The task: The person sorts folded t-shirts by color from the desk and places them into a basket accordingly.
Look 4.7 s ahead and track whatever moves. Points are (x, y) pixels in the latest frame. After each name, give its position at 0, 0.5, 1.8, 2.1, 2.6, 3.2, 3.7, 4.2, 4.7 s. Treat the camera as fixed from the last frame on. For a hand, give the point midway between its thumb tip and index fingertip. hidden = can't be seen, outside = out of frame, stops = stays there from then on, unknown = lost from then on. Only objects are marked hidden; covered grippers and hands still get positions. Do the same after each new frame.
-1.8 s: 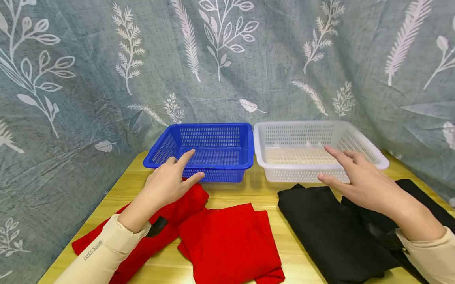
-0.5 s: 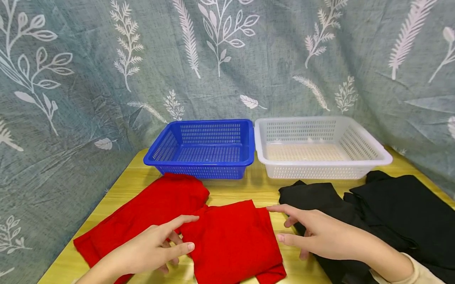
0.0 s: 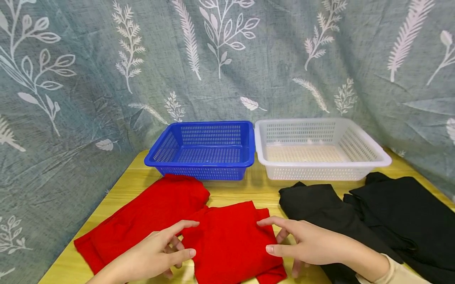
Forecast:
small folded red t-shirt: (233, 244) (230, 245) (231, 245) (231, 246) (231, 244) (229, 232) (223, 210) (219, 186) (214, 166)
left hand: (204, 235) (213, 235) (225, 235) (224, 236) (224, 232) (220, 217) (215, 197) (212, 178) (208, 159)
right hand: (267, 233) (261, 231) (253, 240) (254, 243) (256, 240) (254, 226) (248, 207) (244, 184) (236, 164)

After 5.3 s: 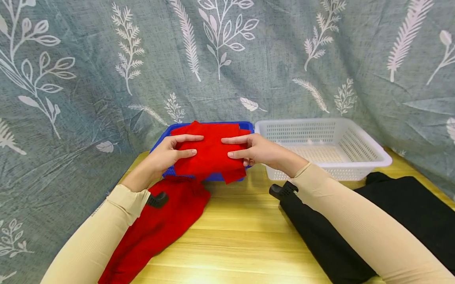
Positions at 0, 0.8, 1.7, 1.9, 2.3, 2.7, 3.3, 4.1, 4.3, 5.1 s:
small folded red t-shirt: (210, 151) (210, 138) (210, 144) (210, 145) (209, 145) (209, 151) (213, 154) stops
left hand: (206, 144) (207, 134) (210, 143) (210, 144) (208, 143) (199, 145) (198, 148) (190, 151) (189, 154) (171, 186)
right hand: (230, 148) (227, 137) (228, 146) (228, 147) (227, 146) (230, 145) (232, 143) (227, 149) (223, 151) (210, 171)

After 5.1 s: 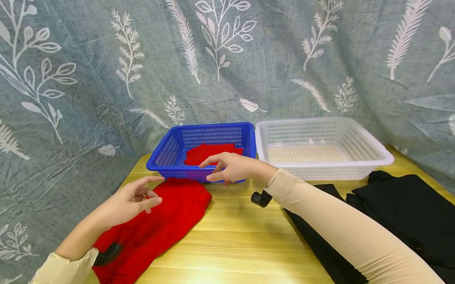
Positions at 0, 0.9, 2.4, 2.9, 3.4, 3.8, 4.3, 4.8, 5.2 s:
long folded red t-shirt: (150, 226) (150, 226) (180, 221) (193, 218) (192, 218) (192, 217) (190, 222) stops
left hand: (171, 187) (145, 228) (173, 220) (175, 212) (162, 211) (158, 211) (166, 214) (174, 214) (175, 217)
right hand: (210, 173) (196, 196) (225, 212) (238, 209) (238, 201) (232, 199) (223, 205) (221, 209) (222, 210)

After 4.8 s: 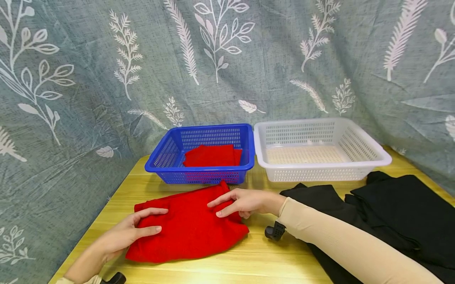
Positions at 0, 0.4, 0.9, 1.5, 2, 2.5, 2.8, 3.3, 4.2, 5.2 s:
long folded red t-shirt: (188, 226) (188, 226) (187, 223) (186, 214) (183, 203) (189, 175) (195, 159) (197, 149) (199, 143) (207, 155)
left hand: (172, 216) (174, 219) (170, 211) (164, 200) (155, 189) (162, 164) (170, 151) (175, 141) (178, 137) (178, 144)
right hand: (220, 210) (221, 212) (223, 207) (225, 197) (227, 184) (229, 162) (232, 150) (231, 141) (231, 135) (242, 142)

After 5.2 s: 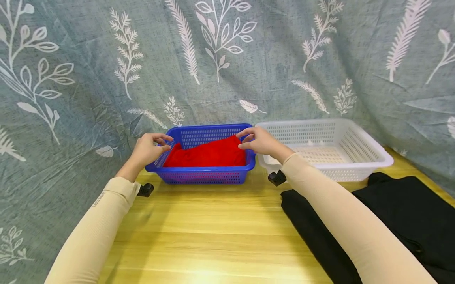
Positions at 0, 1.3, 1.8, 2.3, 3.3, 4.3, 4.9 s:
folded black t-shirt: (320, 240) (320, 240) (320, 240) (320, 240) (320, 240) (320, 240) (342, 241)
left hand: (179, 144) (218, 149) (231, 154) (247, 161) (282, 190) (297, 204) (287, 213)
right hand: (243, 142) (254, 153) (264, 160) (277, 167) (332, 218) (360, 253) (359, 252)

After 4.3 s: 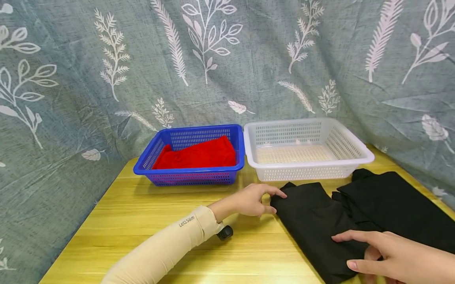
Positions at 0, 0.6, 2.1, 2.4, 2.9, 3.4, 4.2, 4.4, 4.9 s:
folded black t-shirt: (323, 231) (315, 230) (290, 232) (288, 233) (285, 236) (284, 237) (288, 239) (288, 236) (290, 223)
left hand: (285, 202) (275, 211) (254, 219) (256, 217) (260, 219) (255, 219) (266, 227) (265, 224) (263, 213)
right hand: (344, 246) (343, 245) (324, 222) (321, 221) (311, 225) (309, 228) (309, 231) (310, 228) (313, 214)

